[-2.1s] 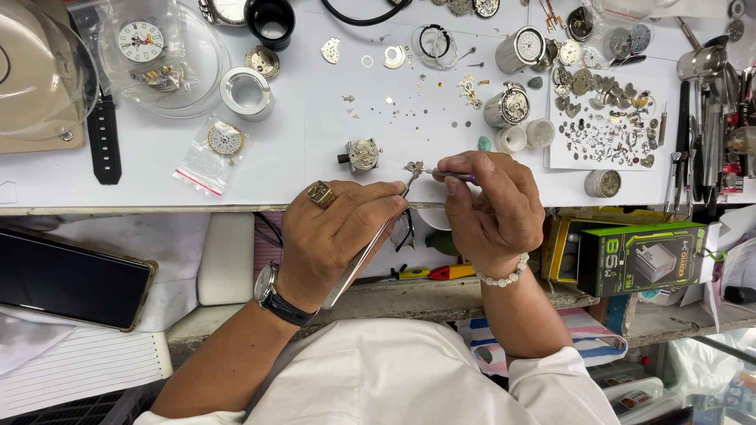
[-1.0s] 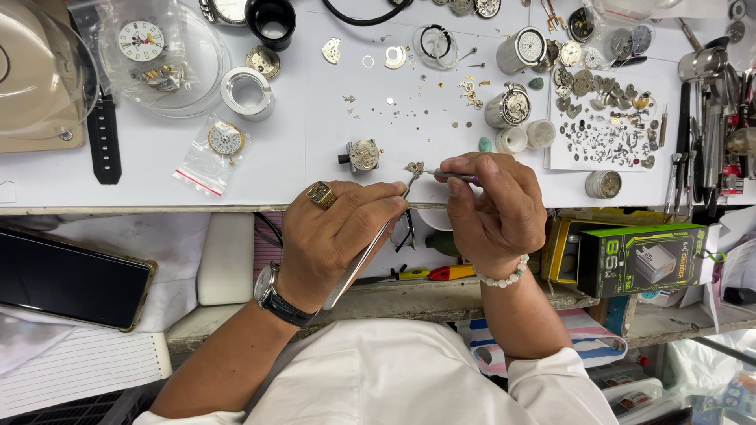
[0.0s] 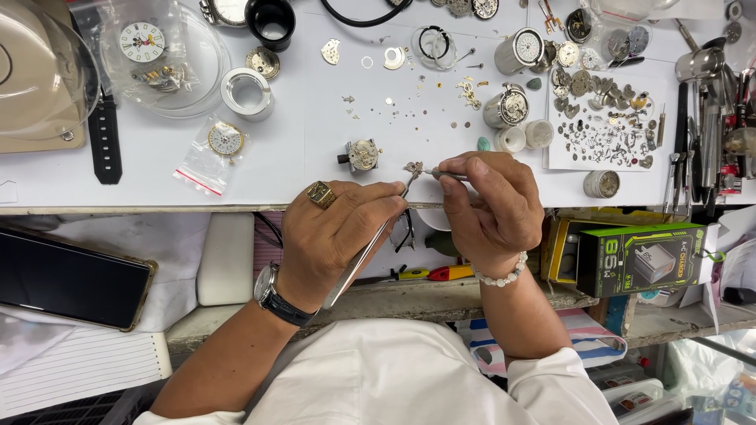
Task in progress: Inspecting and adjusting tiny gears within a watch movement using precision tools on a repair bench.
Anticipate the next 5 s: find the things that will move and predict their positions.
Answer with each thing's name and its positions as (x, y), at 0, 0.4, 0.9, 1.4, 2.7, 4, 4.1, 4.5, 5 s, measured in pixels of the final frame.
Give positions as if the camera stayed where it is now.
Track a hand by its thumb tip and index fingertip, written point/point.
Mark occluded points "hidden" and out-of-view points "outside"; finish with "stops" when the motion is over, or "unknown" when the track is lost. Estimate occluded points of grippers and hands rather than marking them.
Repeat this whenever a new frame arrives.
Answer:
precision screwdriver with purple end: (456, 176) (455, 176) (455, 176) (455, 176) (455, 174) (444, 176) (444, 176) (456, 177) (506, 185)
right hand: (452, 176)/(470, 164) (454, 175)/(470, 163) (454, 174)/(469, 166) (450, 174)/(465, 165) (456, 175)/(464, 163) (446, 178)/(450, 173) (446, 181)/(450, 173) (456, 175)/(477, 160) (517, 189)/(516, 186)

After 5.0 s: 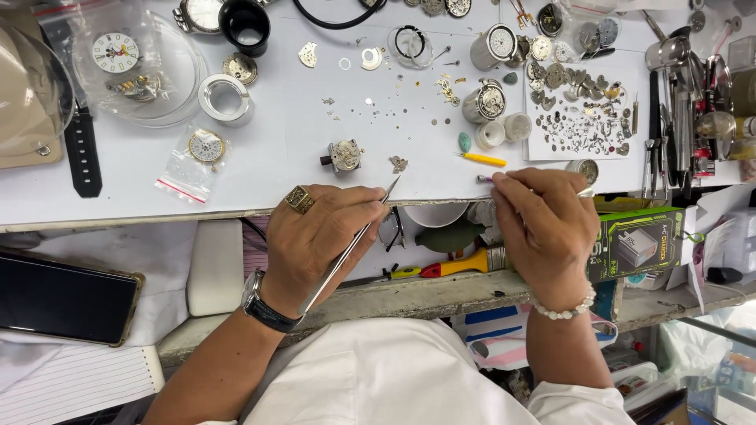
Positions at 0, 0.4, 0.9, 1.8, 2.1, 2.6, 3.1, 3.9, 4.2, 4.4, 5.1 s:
steel tweezers: (350, 247) (354, 242) (351, 245) (474, 235) (459, 235) (466, 241) (472, 205) (449, 240) (445, 235) (446, 234) (367, 324)
precision screwdriver with purple end: (488, 179) (517, 162) stops
watch movement in metal holder: (344, 155) (344, 155) (344, 155) (344, 155) (344, 155) (344, 155) (344, 155) (362, 155) stops
left hand: (378, 217)/(383, 214) (387, 211)/(387, 205) (384, 212)/(384, 206) outside outside outside (358, 198)/(317, 142) (350, 170)/(346, 143) (348, 171)/(345, 146) (348, 169)/(346, 145) (401, 283)/(415, 272)
right hand: (498, 182)/(496, 179) (432, 188)/(419, 174) (425, 274)/(417, 278) (450, 217)/(458, 210) (436, 215)/(436, 211) (450, 222)/(453, 218) (442, 191)/(444, 179) (437, 224)/(436, 226) (434, 218)/(432, 224) (433, 217)/(431, 223) (484, 169)/(488, 158)

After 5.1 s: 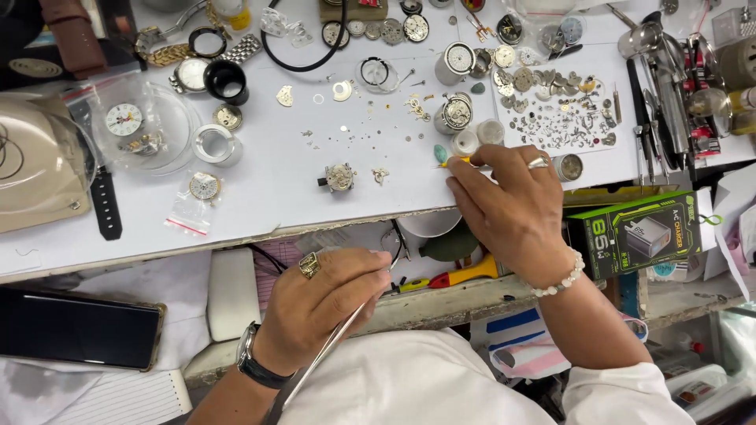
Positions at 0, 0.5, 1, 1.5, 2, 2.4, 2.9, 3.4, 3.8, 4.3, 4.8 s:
steel tweezers: (343, 329) (334, 275) (341, 250) stops
yellow-handled oiler: (463, 161) (465, 168) (501, 179) (505, 166) (496, 157) (496, 157) (500, 163) (418, 195) (412, 193) (411, 193) (430, 193)
left hand: (373, 289)/(383, 278) (355, 247)/(371, 232) (356, 221)/(371, 211) (360, 222)/(372, 210) (359, 218)/(372, 211) (359, 215)/(370, 212) (357, 220)/(369, 210) (350, 225)/(365, 210) stops
right hand: (452, 175)/(455, 165) (468, 169)/(461, 168) (495, 176)/(500, 161) (494, 156)/(500, 145) (487, 151)/(494, 141) (486, 151)/(493, 141) (489, 153)/(494, 145) (403, 190)/(402, 180) (395, 191)/(394, 180) (395, 191)/(393, 180) (413, 187)/(413, 181)

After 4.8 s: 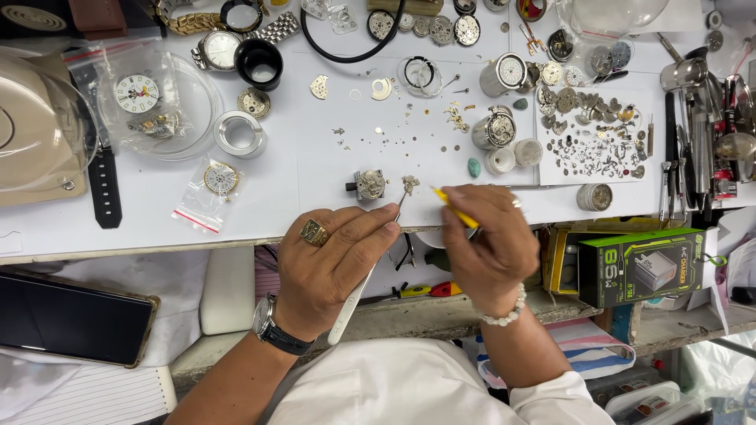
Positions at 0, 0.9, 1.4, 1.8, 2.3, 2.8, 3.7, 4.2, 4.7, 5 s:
steel tweezers: (366, 269) (369, 268) (369, 268) (368, 267) (366, 267) (367, 268) (366, 267) (366, 267) (362, 277) (403, 338)
yellow-handled oiler: (456, 209) (530, 179) (530, 179) (518, 198) (441, 206) (441, 206) (440, 206) (439, 206) (487, 210) (499, 191)
left hand: (384, 240)/(399, 229) (389, 234)/(403, 228) (392, 232)/(405, 228) (390, 236)/(401, 229) (383, 240)/(397, 228) (381, 241)/(398, 230) (382, 238)/(400, 228) (382, 238)/(400, 227) (388, 244)/(401, 236) (422, 295)/(425, 294)
right hand: (446, 205)/(449, 199) (526, 173)/(530, 167) (525, 172)/(530, 165) (515, 190)/(516, 183) (432, 205)/(434, 194) (430, 205)/(431, 194) (431, 206)/(432, 193) (430, 206)/(431, 193) (478, 206)/(483, 214) (480, 279)/(480, 260)

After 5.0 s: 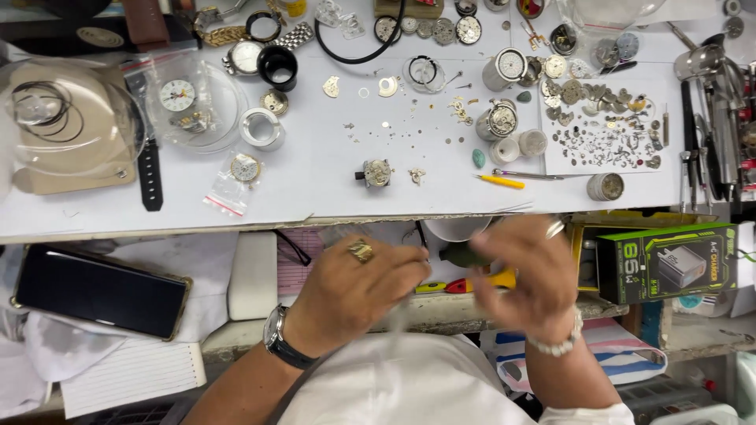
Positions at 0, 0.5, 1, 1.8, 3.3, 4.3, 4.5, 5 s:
steel tweezers: (400, 309) (515, 264) (461, 245) (491, 224) (443, 251) (433, 256) stops
small metal bridge plate: (416, 176) (416, 176) (416, 175) (417, 168) (398, 175) (393, 177) stops
left hand: (418, 269)/(422, 270) (387, 206)/(350, 149) (368, 185)/(358, 158) (363, 186)/(356, 167) (386, 186)/(356, 176) stops
right hand: (478, 260)/(477, 240) (487, 245)/(510, 245) (455, 230)/(452, 233) (468, 208)/(482, 200) (438, 237)/(434, 244) (426, 240)/(418, 244) stops

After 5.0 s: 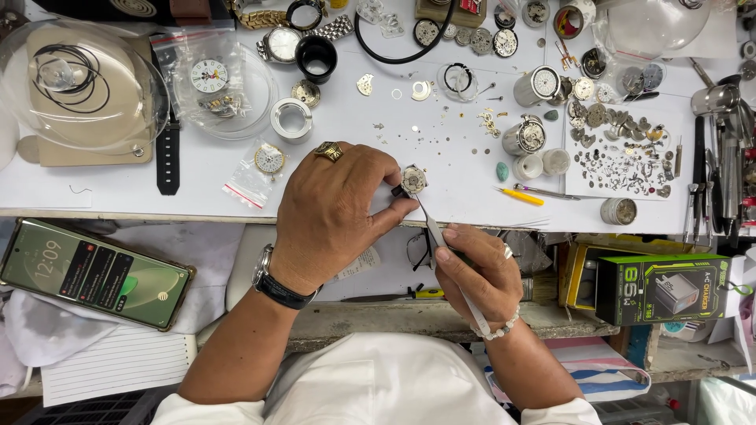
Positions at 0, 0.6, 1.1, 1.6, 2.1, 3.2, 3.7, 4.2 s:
steel tweezers: (454, 266) (454, 266) (454, 266) (464, 262) (464, 262) (478, 255) (471, 249) (469, 252)
left hand: (416, 194)/(386, 182) (413, 196)/(388, 180) (416, 196)/(388, 180) (420, 194)/(387, 180) (415, 190)/(387, 181) (407, 191)/(398, 171) stops
right hand: (446, 249)/(442, 253) (445, 252)/(441, 254) (445, 252)/(442, 254) (450, 244)/(451, 250) (450, 245)/(452, 247) (462, 237)/(468, 239) (457, 237)/(462, 238) (455, 240)/(460, 242)

